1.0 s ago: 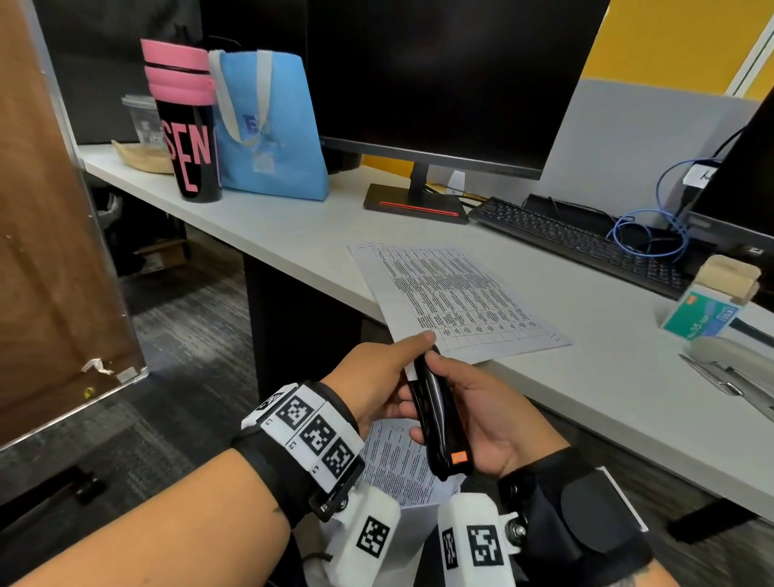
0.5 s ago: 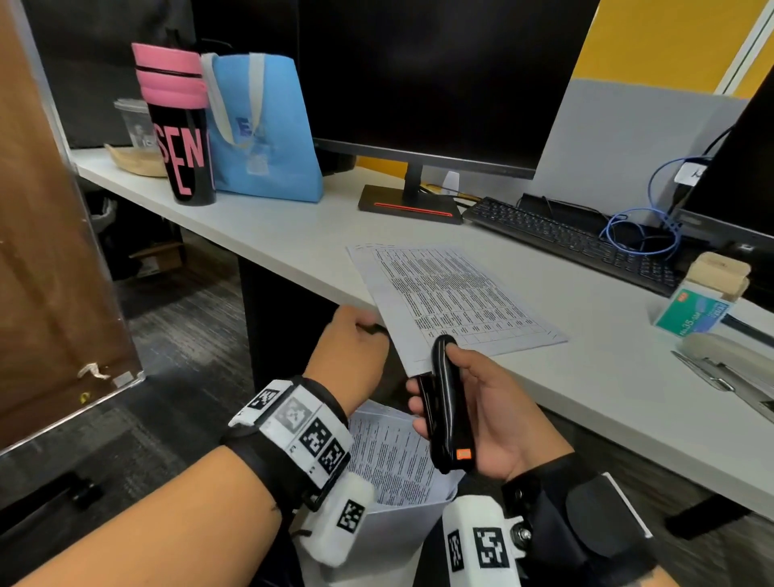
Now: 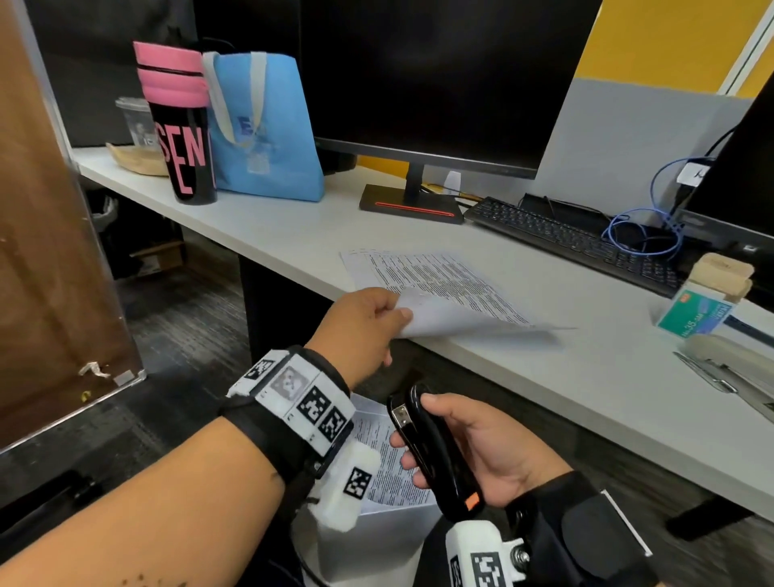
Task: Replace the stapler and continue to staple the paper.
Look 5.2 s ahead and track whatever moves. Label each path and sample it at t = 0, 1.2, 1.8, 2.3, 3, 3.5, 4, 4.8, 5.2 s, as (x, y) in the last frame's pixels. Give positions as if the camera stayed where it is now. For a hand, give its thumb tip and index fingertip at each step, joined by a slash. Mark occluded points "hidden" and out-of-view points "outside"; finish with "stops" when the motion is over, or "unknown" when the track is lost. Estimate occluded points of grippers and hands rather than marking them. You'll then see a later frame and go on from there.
black stapler with orange tab: (437, 451) (436, 421) (434, 433) (452, 420) (436, 449) (444, 440) (433, 422) (432, 424) (449, 414)
printed paper sheets: (441, 290) (463, 312) (468, 315) (457, 307) (450, 300) (445, 304) stops
left hand: (406, 306)/(406, 323) (399, 341)/(396, 353) (435, 351)/(433, 376) (371, 334)/(370, 297) (396, 307)/(398, 325) (388, 284)/(378, 292) (394, 339)/(387, 352) (429, 350)/(429, 359) (375, 327)/(378, 329)
right hand: (420, 403)/(393, 427) (429, 362)/(397, 396) (422, 372)/(391, 394) (445, 360)/(408, 388) (420, 396)/(391, 422) (436, 383)/(401, 405) (430, 364)/(392, 392) (419, 360)/(391, 384) (443, 358)/(407, 387)

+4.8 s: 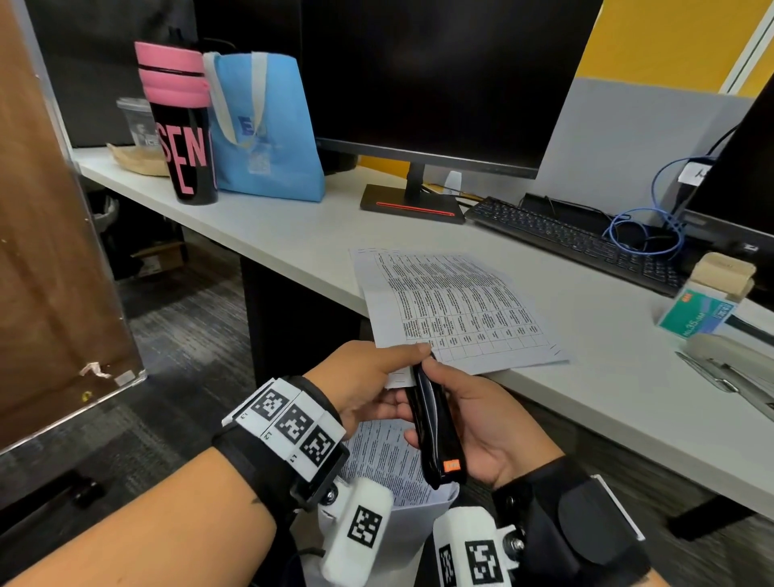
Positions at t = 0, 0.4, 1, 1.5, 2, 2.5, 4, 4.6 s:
black stapler with orange tab: (434, 424) (450, 414) (441, 448) (457, 417) (614, 337) hidden (633, 355) (633, 355)
printed paper sheets: (450, 309) (452, 307) (445, 295) (455, 292) (424, 297) (431, 315) (394, 428) (399, 446)
left hand: (431, 350)/(430, 359) (377, 327)/(379, 329) (398, 296)/(385, 324) (394, 293)/(400, 310) (375, 332)/(344, 298) (383, 324)/(390, 311) (339, 395)/(341, 378) (342, 389)/(352, 378)
right hand: (420, 360)/(392, 384) (445, 358)/(409, 387) (425, 407)/(399, 423) (439, 358)/(406, 406) (583, 316)/(599, 321) (558, 297)/(588, 276) (436, 442)/(433, 426) (468, 427)/(456, 419)

